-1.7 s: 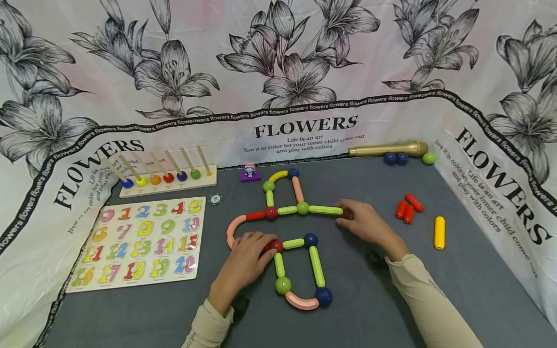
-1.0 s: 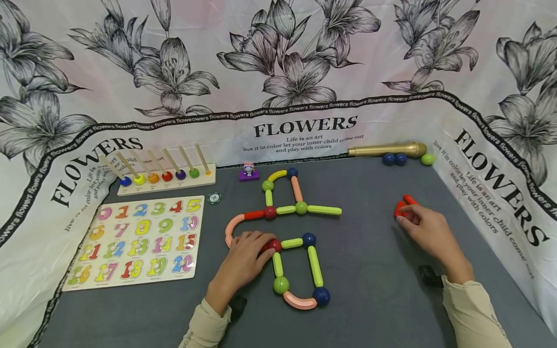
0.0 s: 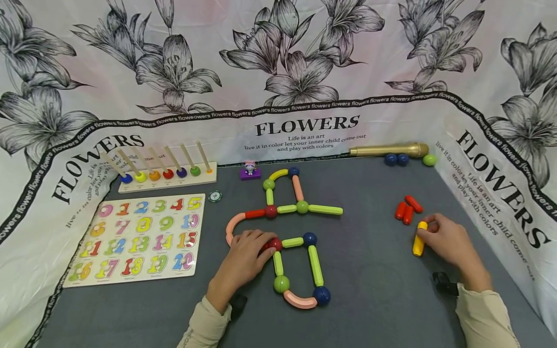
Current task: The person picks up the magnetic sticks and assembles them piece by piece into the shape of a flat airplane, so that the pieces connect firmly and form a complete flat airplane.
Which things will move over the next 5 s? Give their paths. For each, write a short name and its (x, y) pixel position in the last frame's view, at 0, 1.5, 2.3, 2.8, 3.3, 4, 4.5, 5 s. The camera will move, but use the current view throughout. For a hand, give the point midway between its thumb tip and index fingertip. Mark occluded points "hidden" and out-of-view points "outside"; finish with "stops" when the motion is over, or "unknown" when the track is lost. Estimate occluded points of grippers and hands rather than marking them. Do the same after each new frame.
yellow straight magnetic stick: (419, 239) (328, 228) stops
green magnetic ball: (429, 160) (429, 160) (429, 160) (429, 160) (429, 160) (425, 162) (423, 160) (401, 170)
right hand: (425, 227) (343, 214) (347, 217) (395, 201) (408, 174) (425, 165) (426, 163) (401, 169)

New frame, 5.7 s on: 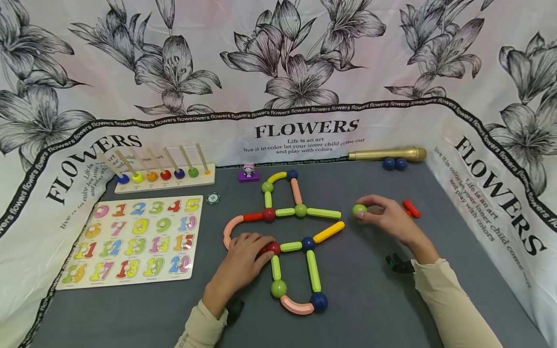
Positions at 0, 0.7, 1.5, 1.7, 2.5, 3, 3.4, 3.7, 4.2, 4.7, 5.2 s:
green magnetic ball: (359, 211) (346, 218) stops
short red magnetic stick: (412, 209) (412, 209) (409, 205) (409, 204) (417, 197) (384, 203) (358, 207) stops
short red magnetic stick: (407, 219) (407, 219) (407, 219) (407, 219) (407, 219) (407, 219) (407, 219) (407, 219) (407, 219) (408, 221) (379, 223)
right hand: (359, 209) (348, 215) (399, 198) (412, 200) (416, 197) (385, 196) (362, 201) (360, 201) (403, 199) (409, 217) (382, 219)

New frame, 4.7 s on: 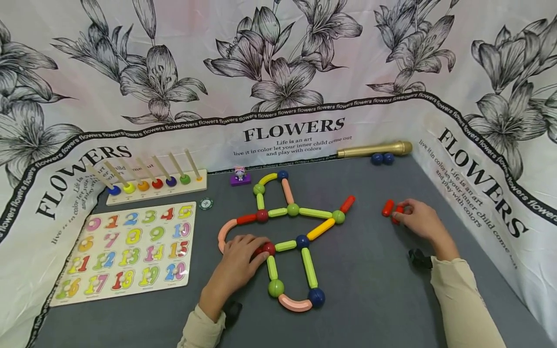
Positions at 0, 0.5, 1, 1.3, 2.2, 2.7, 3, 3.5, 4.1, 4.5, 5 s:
short red magnetic stick: (398, 214) (369, 217) (355, 218) stops
dark blue magnetic ball: (377, 159) (377, 159) (377, 159) (377, 159) (376, 162) (375, 161) (372, 164) (359, 186) (358, 200) stops
dark blue magnetic ball: (388, 159) (388, 159) (388, 159) (388, 159) (388, 159) (388, 159) (388, 159) (388, 159) (388, 159) (388, 161) (383, 170)
right hand: (398, 211) (372, 214) (358, 216) (365, 200) (377, 163) (377, 162) (373, 166) (361, 185) (369, 185) (387, 162) (383, 169)

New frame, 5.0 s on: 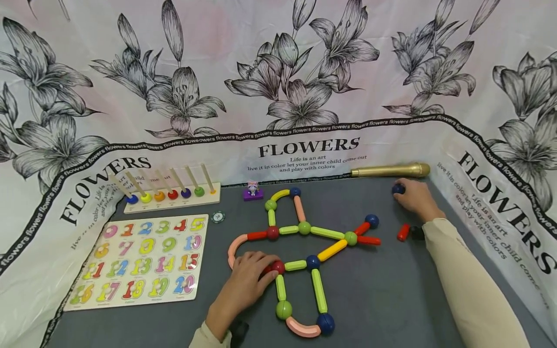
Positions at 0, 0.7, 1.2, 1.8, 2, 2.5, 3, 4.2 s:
short red magnetic stick: (404, 232) (404, 232) (404, 232) (404, 232) (404, 232) (402, 236) (390, 236) (381, 237)
dark blue magnetic ball: (399, 189) (393, 226) (388, 245) (388, 247) (386, 251) stops
right hand: (398, 188) (392, 225) (386, 244) (388, 244) (404, 236) (409, 235) (391, 232) (383, 233)

